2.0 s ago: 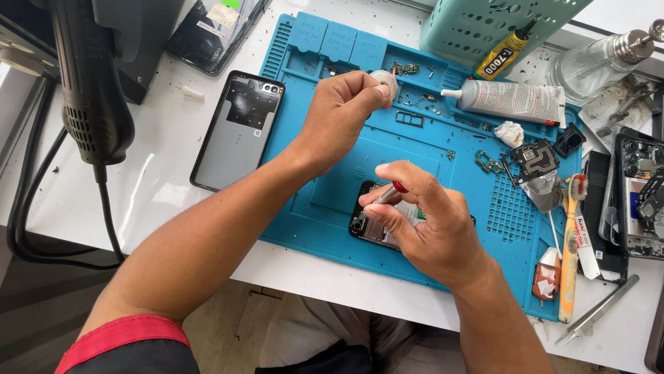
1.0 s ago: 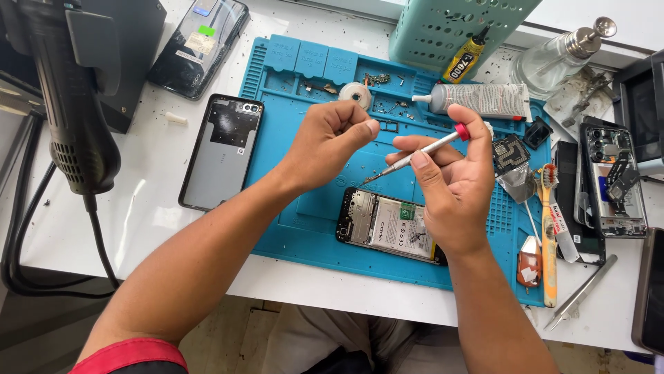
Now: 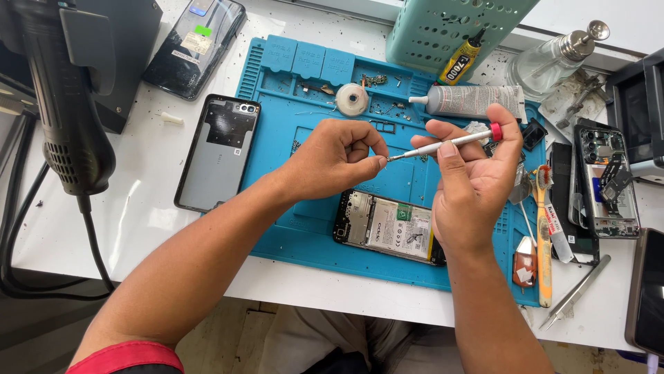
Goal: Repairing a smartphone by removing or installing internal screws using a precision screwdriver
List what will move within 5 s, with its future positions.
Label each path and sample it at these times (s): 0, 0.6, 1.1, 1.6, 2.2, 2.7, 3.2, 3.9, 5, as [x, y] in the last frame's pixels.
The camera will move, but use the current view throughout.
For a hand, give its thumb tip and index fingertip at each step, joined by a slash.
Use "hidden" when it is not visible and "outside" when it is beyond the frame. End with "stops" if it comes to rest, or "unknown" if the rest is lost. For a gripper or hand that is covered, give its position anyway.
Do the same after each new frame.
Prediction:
silver precision screwdriver with red cap: [444, 145] [442, 145] [436, 147] [440, 148] [450, 146] [459, 145] [460, 144] [456, 148] [458, 149]
left hand: [386, 160]/[385, 162] [382, 161]/[384, 165] [373, 162]/[374, 170] [369, 143]/[361, 163] [383, 139]/[375, 157] [380, 136]/[388, 157] [382, 141]/[389, 162] [383, 140]/[386, 165] [379, 135]/[388, 157]
right hand: [446, 143]/[487, 110] [442, 143]/[483, 112] [437, 145]/[476, 113] [444, 145]/[485, 113] [458, 143]/[502, 115] [463, 143]/[512, 117] [464, 144]/[514, 120] [458, 148]/[508, 125] [460, 150]/[511, 126]

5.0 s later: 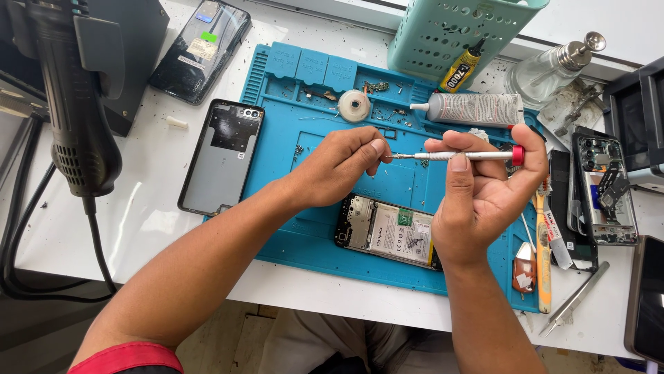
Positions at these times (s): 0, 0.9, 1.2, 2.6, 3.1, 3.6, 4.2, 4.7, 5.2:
silver precision screwdriver with red cap: [459, 156] [387, 210] [384, 212] [380, 236] [382, 220] [380, 218] [385, 215] [385, 218] [386, 212]
left hand: [381, 141]/[390, 162] [375, 136]/[361, 159] stops
right hand: [461, 156]/[510, 133] [387, 216]/[384, 179] [383, 217]/[381, 180] [377, 247]/[366, 219] [367, 245]/[369, 207] [359, 242]/[371, 201] [365, 233]/[376, 199] [363, 235]/[376, 203] [367, 227]/[373, 190]

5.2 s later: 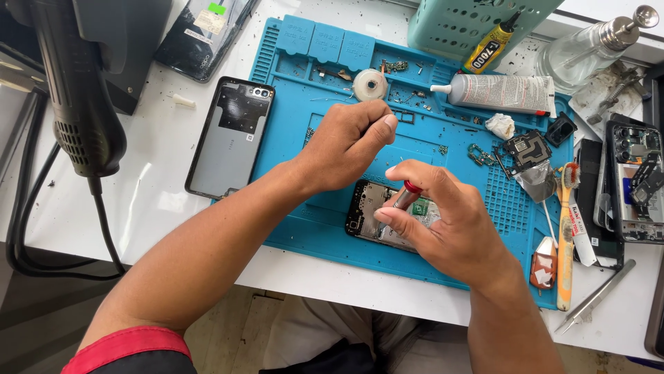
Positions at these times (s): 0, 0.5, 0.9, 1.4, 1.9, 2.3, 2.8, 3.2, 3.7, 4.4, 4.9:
silver precision screwdriver with red cap: [403, 201] [400, 200] [397, 204] [394, 209] [392, 210] [387, 212] [380, 216] [383, 217] [384, 215] [440, 159] [460, 144]
left hand: [394, 118]/[380, 144] [394, 119]/[380, 144] [393, 118]/[381, 144] [395, 119]/[380, 145] [395, 119]/[380, 144] [395, 119]/[378, 145] [396, 121]/[377, 146] [396, 122]/[377, 147] [397, 122]/[378, 147] [396, 126]/[374, 146] [408, 167]/[397, 168]
right hand: [382, 216]/[390, 177] [382, 217]/[388, 176] [392, 215]/[387, 176] [382, 222]/[381, 186] [378, 230]/[378, 188] [377, 225]/[371, 191] [367, 232]/[363, 201] [370, 231]/[367, 199] [369, 231]/[368, 198] [427, 161]/[456, 114] [446, 137]/[486, 101]

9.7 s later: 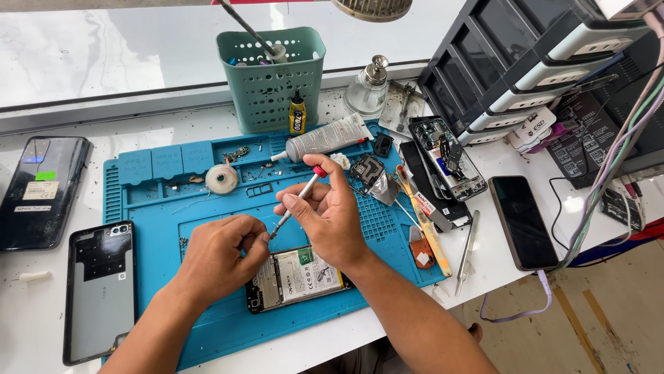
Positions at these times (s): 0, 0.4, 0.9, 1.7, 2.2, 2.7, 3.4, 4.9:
left hand: [264, 233]/[260, 244] [263, 232]/[261, 244] [264, 230]/[262, 243] [265, 229]/[262, 238] [265, 229]/[264, 235] [262, 232]/[263, 234] [257, 233]/[259, 235] [254, 219]/[254, 234]
right hand: [286, 200]/[303, 161] [286, 200]/[303, 161] [285, 201]/[302, 161] [287, 200]/[303, 161] [288, 198]/[305, 159] [290, 192]/[310, 156] [290, 194]/[309, 157] [299, 186]/[321, 151]

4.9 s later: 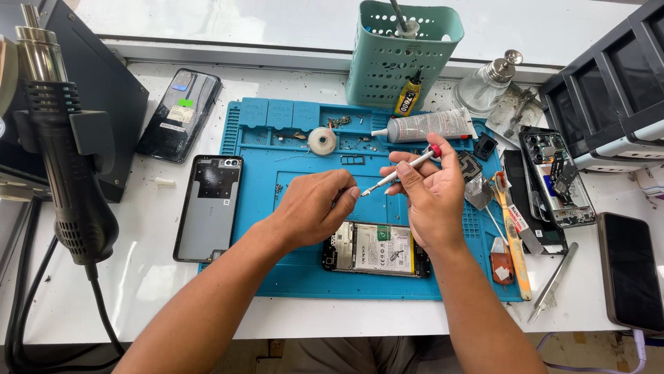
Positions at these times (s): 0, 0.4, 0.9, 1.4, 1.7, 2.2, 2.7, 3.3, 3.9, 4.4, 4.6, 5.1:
left hand: [356, 184]/[349, 198] [359, 189]/[350, 202] [359, 188]/[348, 201] [358, 187]/[355, 196] [358, 186]/[358, 193] [360, 193]/[361, 191] [361, 191]/[361, 193] [361, 183]/[361, 191] [356, 184]/[351, 198] [355, 186]/[351, 196] stops
right hand: [402, 165]/[429, 136] [404, 162]/[432, 135] [399, 164]/[429, 135] [406, 162]/[440, 132] stops

